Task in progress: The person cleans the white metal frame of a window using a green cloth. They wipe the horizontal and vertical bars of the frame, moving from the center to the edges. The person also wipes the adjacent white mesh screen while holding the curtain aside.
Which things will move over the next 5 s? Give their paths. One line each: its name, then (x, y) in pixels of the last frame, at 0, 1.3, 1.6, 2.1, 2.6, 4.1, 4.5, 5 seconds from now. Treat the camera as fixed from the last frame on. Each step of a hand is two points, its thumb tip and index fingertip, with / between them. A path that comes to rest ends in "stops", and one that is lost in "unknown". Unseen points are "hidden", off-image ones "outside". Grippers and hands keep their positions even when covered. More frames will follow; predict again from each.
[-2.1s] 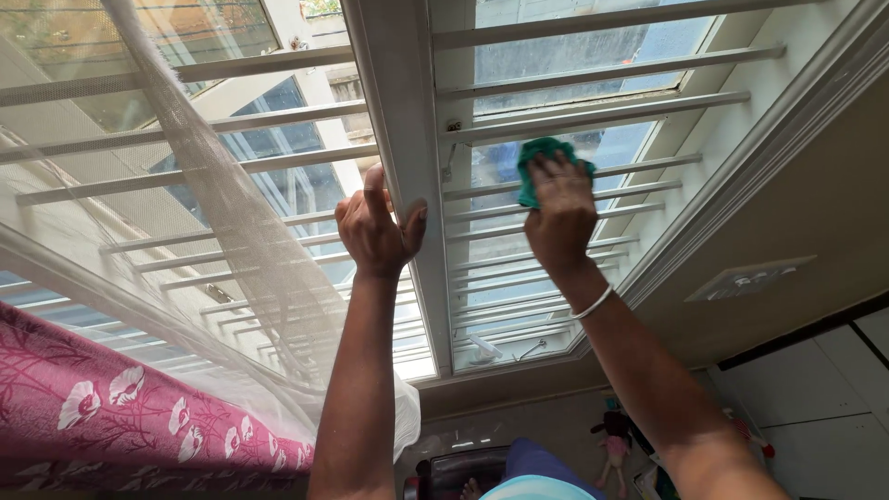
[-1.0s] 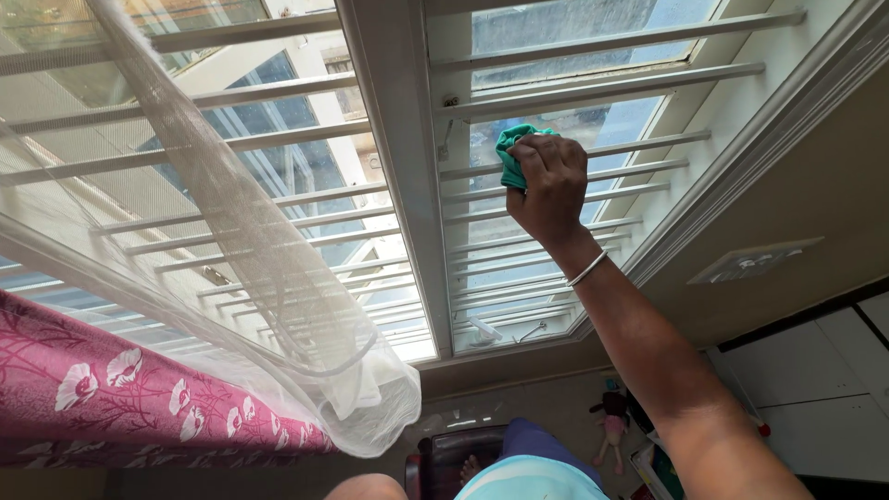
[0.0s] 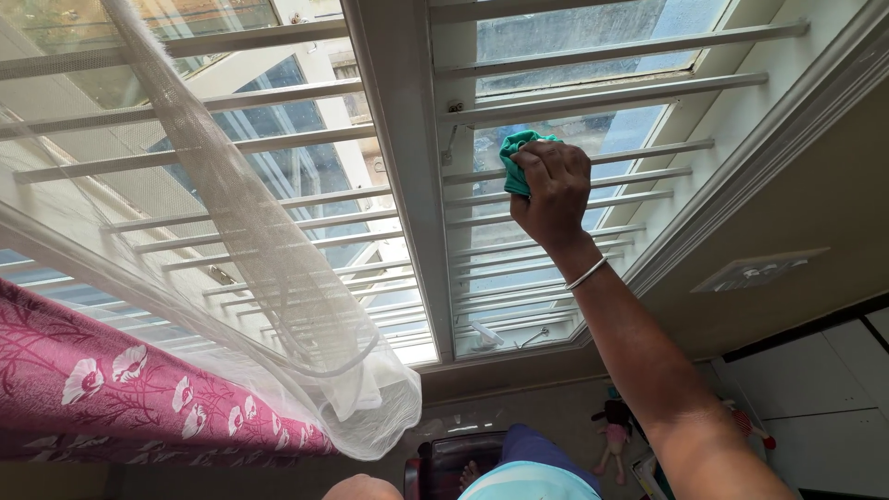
green cloth: (524, 156) (523, 161) (525, 162) (534, 159) (534, 164) (629, 154) (645, 154) (515, 178)
left hand: outside (490, 153)/(482, 140) (491, 146)/(487, 113) (492, 120)/(487, 124) (499, 124)/(484, 123) (504, 132)/(491, 117) (521, 141)/(500, 125) (499, 150)/(486, 129)
right hand: (519, 174)/(517, 159) (518, 176)/(517, 162) (519, 176)/(518, 163) (522, 182)/(520, 163) (524, 188)/(514, 167) (632, 174)/(630, 147) (645, 166)/(655, 135) (506, 187)/(506, 164)

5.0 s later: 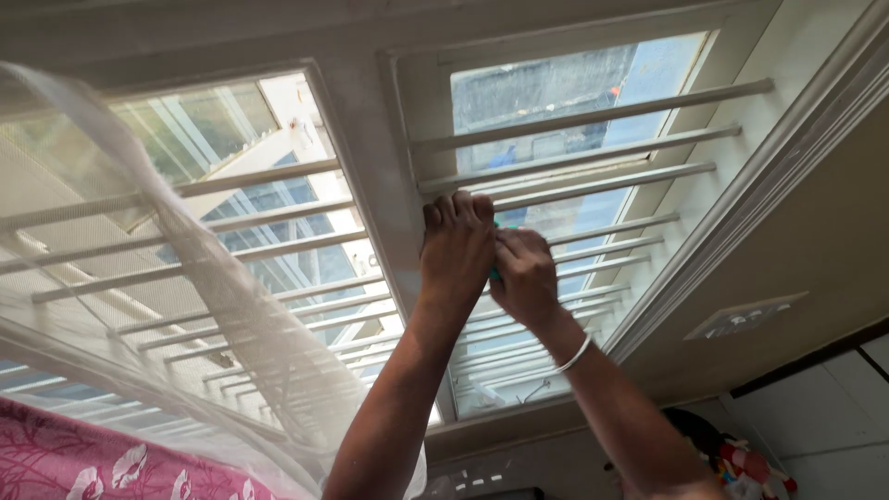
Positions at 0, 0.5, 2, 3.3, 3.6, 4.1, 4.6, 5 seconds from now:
green cloth: (497, 250) (562, 240) (629, 196) (561, 234) (656, 197) (633, 201) (537, 223) (504, 222)
right hand: (489, 258)/(488, 238) (586, 251)/(574, 226) (624, 217)/(635, 188) (570, 245)/(562, 226) (656, 224)/(670, 188) (623, 221)/(635, 191) (539, 236)/(532, 215) (500, 242)/(492, 223)

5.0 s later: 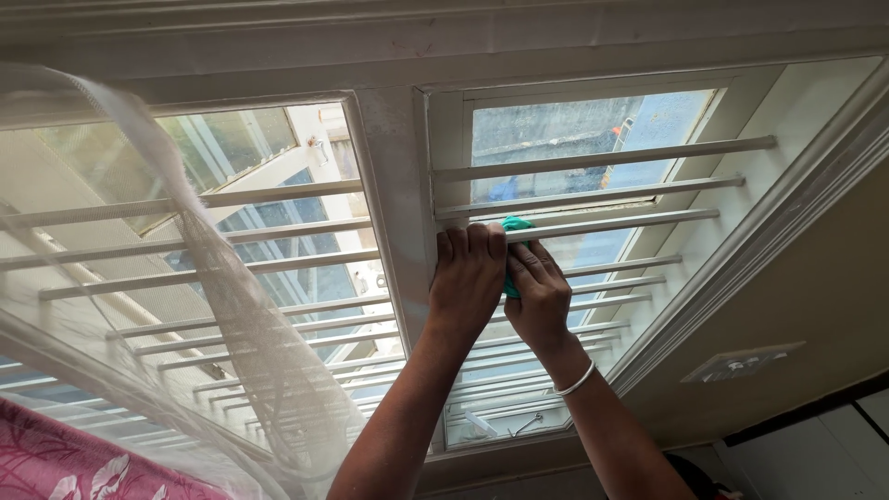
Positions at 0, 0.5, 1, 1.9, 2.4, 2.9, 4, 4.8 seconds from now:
green cloth: (517, 247) (500, 267) (520, 277) (485, 275) (473, 319) (472, 308) (651, 285) (505, 306)
left hand: (493, 251)/(483, 232) (440, 267)/(430, 257) (375, 259)/(377, 245) (374, 256)/(375, 241) (381, 255)/(381, 239) (382, 254)/(380, 238) (386, 251)/(385, 236) (376, 254)/(380, 237)
right hand: (511, 267)/(505, 248) (511, 279)/(493, 264) (528, 285)/(515, 266) (488, 281)/(481, 266) (478, 336)/(462, 322) (480, 317)/(472, 301) (664, 302)/(667, 273) (507, 323)/(502, 296)

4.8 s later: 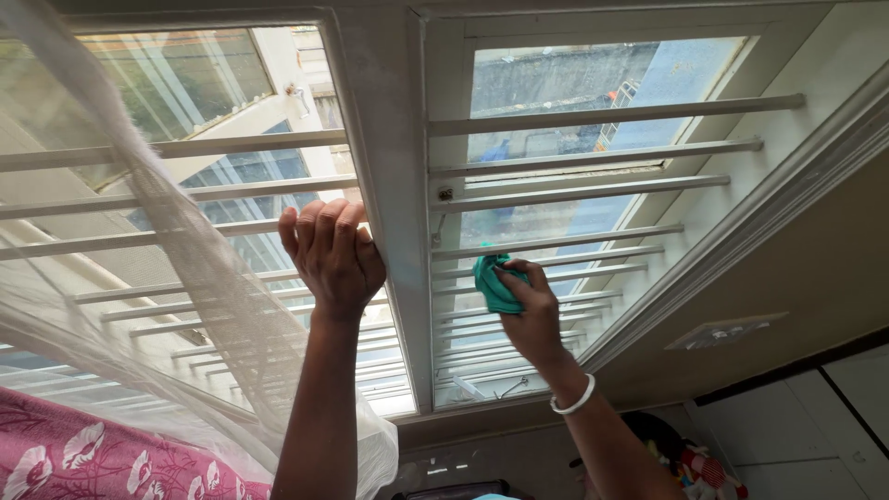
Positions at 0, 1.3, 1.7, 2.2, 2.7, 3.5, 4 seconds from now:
green cloth: (497, 281) (382, 180) (384, 195) (313, 91) (248, 35) (229, 122) (274, 210)
left hand: (360, 226)/(364, 207) (362, 223)/(358, 205) (366, 222)/(358, 208) (353, 220)/(349, 199) (342, 218)/(343, 196) (359, 206)/(347, 186) (250, 248)/(296, 208)
right hand: (499, 297)/(495, 270) (380, 219)/(358, 196) (377, 226)/(356, 214) (297, 133)/(281, 105) (239, 90)/(213, 53) (247, 180)/(188, 119) (293, 242)/(244, 222)

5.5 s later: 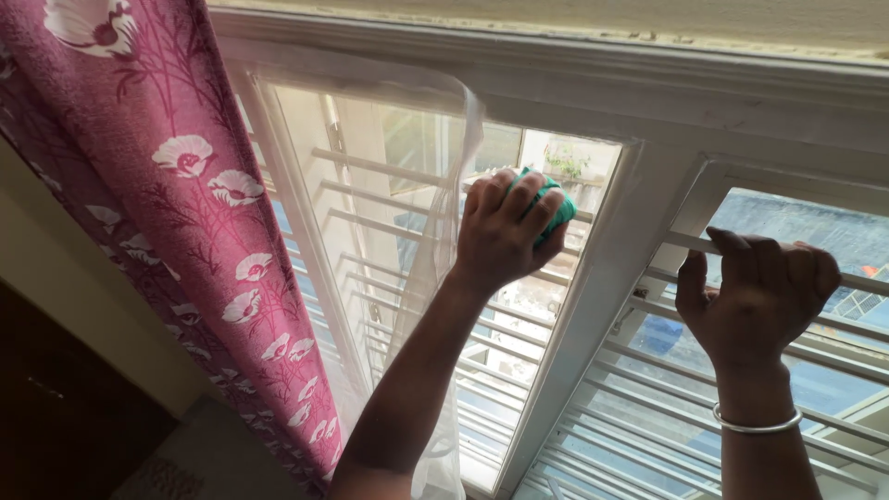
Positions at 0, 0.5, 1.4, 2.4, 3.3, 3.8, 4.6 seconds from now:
green cloth: (547, 204) (463, 183) (473, 216) (433, 225) (463, 249) (480, 302) (462, 293)
white sheer mesh curtain: (433, 264) (389, 246) (419, 273) (387, 269) (406, 270) (409, 306) (406, 302)
left hand: (563, 218)/(553, 195) (463, 203)/(466, 170) (482, 247)/(479, 211) (430, 251)/(425, 216) (461, 268)/(470, 248) (479, 326)/(488, 307) (462, 312)/(468, 294)
right hand: (701, 256)/(715, 247) (699, 259)/(713, 246) (696, 257)/(710, 253) (698, 258)/(713, 248) (699, 264)/(716, 250) (648, 309)/(671, 267) (616, 362)/(626, 348)

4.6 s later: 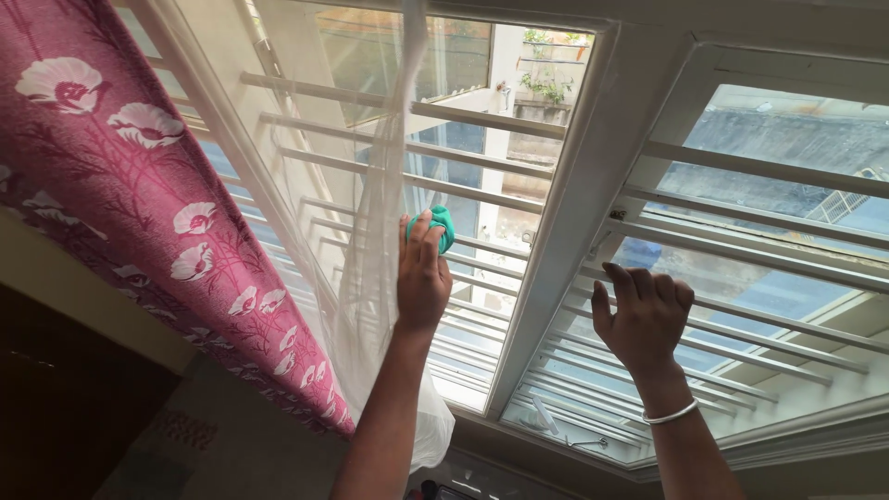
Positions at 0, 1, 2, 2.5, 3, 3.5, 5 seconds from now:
green cloth: (435, 229) (439, 252) (454, 277) (453, 296) (459, 298) (423, 293) (465, 338)
white sheer mesh curtain: (372, 243) (382, 246) (393, 247) (393, 247) (393, 247) (378, 251) (402, 259)
left hand: (437, 249)/(440, 229) (441, 268)/(443, 247) (455, 292)/(462, 272) (454, 320)/(457, 296) (459, 317)/(467, 299) (426, 314)/(428, 292) (460, 357)/(472, 337)

